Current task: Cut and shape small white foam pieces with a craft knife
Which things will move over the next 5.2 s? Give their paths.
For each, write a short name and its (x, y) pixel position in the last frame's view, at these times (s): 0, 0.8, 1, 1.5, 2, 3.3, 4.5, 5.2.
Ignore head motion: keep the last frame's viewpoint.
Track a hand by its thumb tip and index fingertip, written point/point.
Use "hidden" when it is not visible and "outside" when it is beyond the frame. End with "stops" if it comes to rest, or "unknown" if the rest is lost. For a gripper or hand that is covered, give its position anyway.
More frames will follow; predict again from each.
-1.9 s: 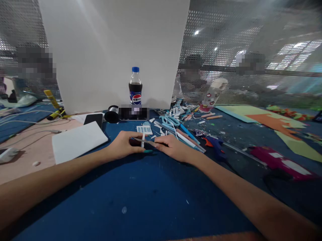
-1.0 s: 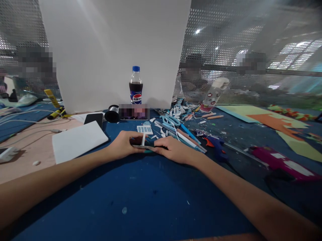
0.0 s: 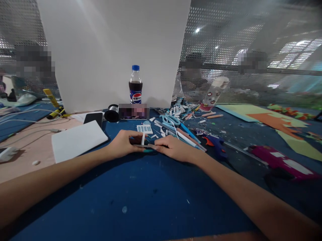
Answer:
dark green craft knife: (152, 145) (152, 147) (152, 146) (153, 146) (158, 137) (154, 141) (160, 132) (156, 135)
left hand: (146, 150)/(149, 138) (146, 150)/(148, 138) (146, 150)/(148, 138) (146, 150)/(148, 139) (144, 143)/(146, 130) (145, 147)/(149, 134) (146, 142)/(144, 132) (147, 144)/(146, 132)
right hand: (153, 147)/(163, 152) (152, 147)/(159, 152) (152, 147)/(161, 152) (152, 147)/(160, 152) (150, 136)/(152, 143) (147, 143)/(150, 150) (157, 132)/(158, 140) (155, 136)/(153, 141)

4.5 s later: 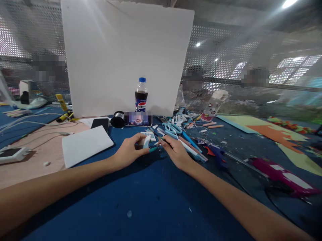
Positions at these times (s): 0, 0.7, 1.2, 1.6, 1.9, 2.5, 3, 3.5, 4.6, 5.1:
small white foam piece: (146, 142) (146, 145) (147, 145) (147, 146) (148, 147) (147, 145) (149, 146) (150, 148) (151, 152) (150, 154)
dark green craft knife: (164, 140) (160, 143) (161, 144) (160, 144) (159, 145) (159, 144) (160, 145) (159, 147) (160, 151) (160, 151)
left hand: (150, 149)/(148, 139) (151, 151)/(151, 139) (152, 152)/(151, 140) (152, 153)/(152, 139) (152, 155)/(153, 140) (151, 153)/(153, 140) (151, 154)/(154, 138) (151, 156)/(156, 140) (153, 162)/(159, 144) (153, 164)/(160, 145)
right hand: (161, 140)/(161, 148) (159, 144)/(156, 149) (159, 144)/(158, 150) (159, 145)/(160, 151) (159, 146)/(158, 151) (158, 146)/(157, 150) (160, 146)/(155, 148) (159, 148)/(155, 152) (158, 153)/(156, 157) (160, 154)/(152, 156)

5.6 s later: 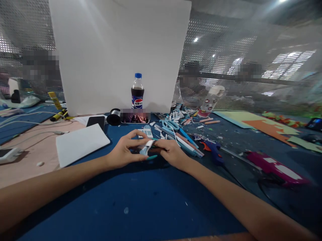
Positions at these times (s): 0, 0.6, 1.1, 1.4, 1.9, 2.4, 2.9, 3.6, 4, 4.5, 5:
small white foam piece: (146, 148) (144, 144) (146, 147) (145, 147) (146, 148) (146, 136) (146, 137) (146, 136) (146, 138) (149, 136) (148, 141)
dark green craft knife: (156, 147) (157, 143) (156, 146) (156, 147) (156, 147) (157, 141) (156, 142) (157, 141) (158, 142) (161, 139) (156, 141)
left hand: (147, 158)/(154, 142) (146, 154)/(152, 136) (148, 157)/(154, 138) (149, 157)/(154, 138) (149, 159)/(155, 141) (147, 144)/(145, 136) (145, 145)/(147, 142) (144, 142)/(147, 138) (146, 145)/(148, 143) (149, 150)/(145, 137) (146, 147)/(145, 124)
right hand: (156, 148)/(152, 153) (156, 145)/(152, 146) (155, 147)/(151, 150) (155, 147)/(150, 149) (154, 148)/(148, 150) (155, 142)/(151, 140) (155, 143)/(152, 144) (154, 143)/(152, 143) (156, 143)/(152, 143) (158, 139)/(153, 140) (156, 143)/(152, 143)

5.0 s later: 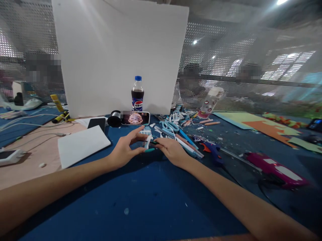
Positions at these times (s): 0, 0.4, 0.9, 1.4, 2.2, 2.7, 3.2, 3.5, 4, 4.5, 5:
small white foam piece: (148, 142) (146, 145) (145, 146) (145, 147) (145, 146) (145, 146) (147, 148) (147, 148) (146, 146) (150, 148) (146, 146)
dark green craft knife: (155, 143) (153, 146) (153, 145) (153, 145) (152, 147) (152, 150) (153, 148) (152, 149) (154, 149) (158, 148) (154, 147)
left hand: (145, 148)/(145, 126) (146, 153)/(151, 136) (147, 153)/(148, 140) (147, 154)/(148, 140) (147, 155)/(149, 139) (147, 155)/(150, 139) (148, 155)/(152, 140) (147, 156)/(150, 141) (147, 154)/(151, 137) (148, 155)/(148, 141) (149, 154)/(152, 139)
right hand: (156, 144)/(152, 144) (155, 146)/(153, 148) (156, 146)/(154, 150) (158, 146)/(158, 151) (154, 148)/(156, 152) (152, 150)/(153, 153) (155, 151)/(155, 153) (154, 151)/(157, 154) (156, 149)/(154, 152) (154, 148)/(153, 151) (154, 149)/(152, 147)

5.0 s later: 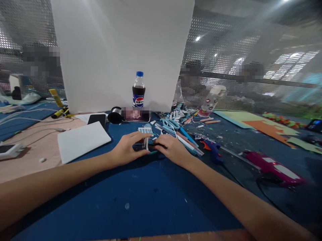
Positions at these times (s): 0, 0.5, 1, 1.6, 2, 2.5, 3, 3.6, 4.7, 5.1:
small white foam piece: (147, 143) (146, 142) (146, 142) (145, 141) (146, 142) (146, 140) (146, 141) (145, 138) (140, 140) (144, 144)
dark green craft knife: (155, 145) (156, 144) (160, 145) (157, 144) (154, 145) (157, 144) (157, 146) (156, 146) (162, 146) (162, 146)
left hand: (150, 151)/(154, 136) (147, 148)/(152, 134) (148, 148)/(151, 135) (146, 148)/(148, 136) (147, 149)/(150, 137) (147, 146)/(151, 133) (147, 146)/(152, 134) (144, 140)/(150, 130) (141, 133)/(140, 134) (147, 144)/(146, 144)
right hand: (155, 146)/(153, 145) (158, 145)/(160, 149) (161, 145)/(168, 149) (160, 147)/(163, 150) (157, 148)/(159, 150) (159, 148)/(162, 151) (159, 151)/(160, 151) (159, 150)/(161, 151) (155, 143)/(159, 139) (146, 150)/(148, 141)

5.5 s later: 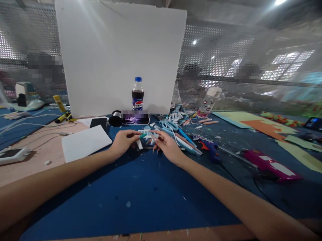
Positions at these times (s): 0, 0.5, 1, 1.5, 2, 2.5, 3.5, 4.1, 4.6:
small white foam piece: (140, 143) (145, 142) (147, 139) (143, 134) (150, 147) (150, 144) (149, 145) (145, 140) (147, 141)
white foam offcut: (154, 135) (156, 137) (159, 136) (165, 129) hidden hidden hidden hidden hidden
left hand: (140, 136)/(142, 135) (143, 134)/(144, 135) (143, 136)/(147, 136) (138, 128)/(142, 131) (147, 148)/(155, 136) (148, 150)/(152, 137) (147, 148)/(150, 141) (144, 143)/(146, 137) (145, 145)/(146, 138)
right hand: (153, 137)/(150, 132) (158, 134)/(154, 133) (161, 132)/(155, 131) (168, 126)/(167, 127) (149, 145)/(144, 139) (150, 146)/(150, 131) (152, 143)/(152, 134) (163, 152)/(162, 146) (167, 152)/(164, 145)

